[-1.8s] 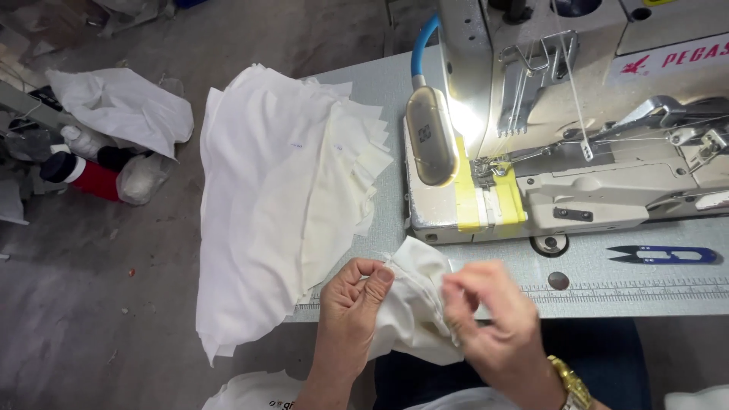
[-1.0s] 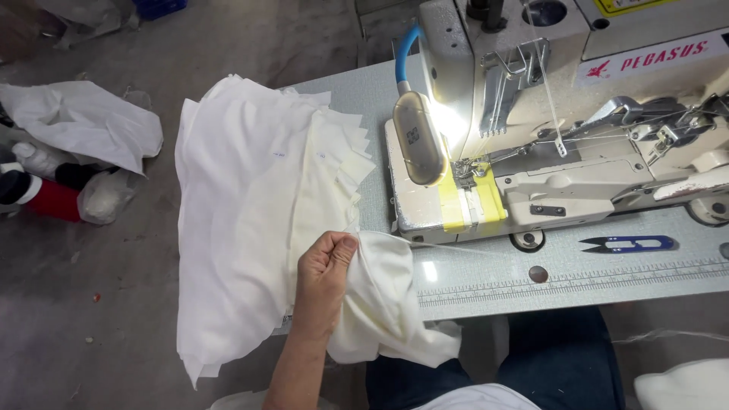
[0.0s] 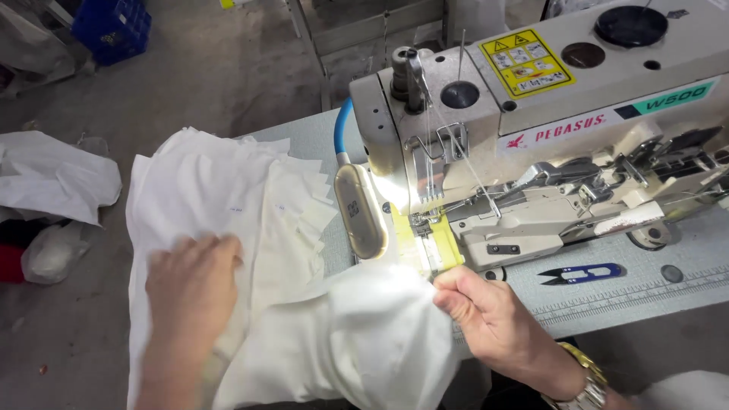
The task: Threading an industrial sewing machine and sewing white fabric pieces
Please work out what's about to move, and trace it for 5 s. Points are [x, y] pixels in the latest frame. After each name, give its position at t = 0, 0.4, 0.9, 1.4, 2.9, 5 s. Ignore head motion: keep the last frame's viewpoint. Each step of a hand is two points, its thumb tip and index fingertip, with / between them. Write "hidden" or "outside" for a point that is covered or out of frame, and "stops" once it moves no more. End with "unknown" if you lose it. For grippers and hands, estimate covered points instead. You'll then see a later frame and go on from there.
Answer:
white fabric piece: [359, 339] [406, 330] [440, 284] [446, 288] [446, 291] [390, 299]
left hand: [284, 313]/[293, 306] [417, 272]/[416, 275] [405, 223]/[408, 231] [397, 218]/[401, 225] [417, 298]/[444, 251] [307, 351]/[301, 329]
right hand: [437, 320]/[430, 325] [441, 283]/[437, 287] [454, 222]/[486, 240] [456, 227]/[513, 233] [481, 252]/[465, 236] [448, 284]/[435, 263]

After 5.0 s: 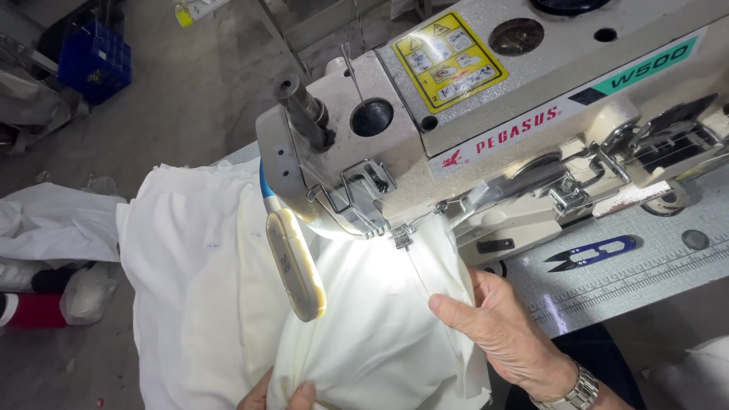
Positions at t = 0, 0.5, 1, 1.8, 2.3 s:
white fabric piece: [382, 319] [362, 315] [384, 308] [367, 302] [376, 265]
left hand: [307, 383]/[301, 358] [275, 327]/[276, 314] [349, 363]/[354, 360] [319, 336]/[285, 334] [416, 305]/[416, 268]
right hand: [432, 304]/[419, 279] [433, 301]/[430, 296] [438, 299]/[416, 274] [439, 284]/[438, 272] [465, 273]/[478, 301]

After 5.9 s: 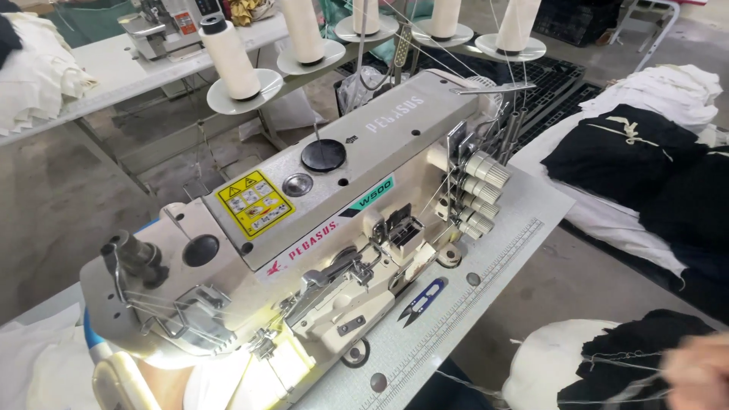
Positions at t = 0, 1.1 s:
blue thread snips: [421, 301] [442, 300]
right hand: [649, 354]/[703, 367] [458, 306]/[453, 303]

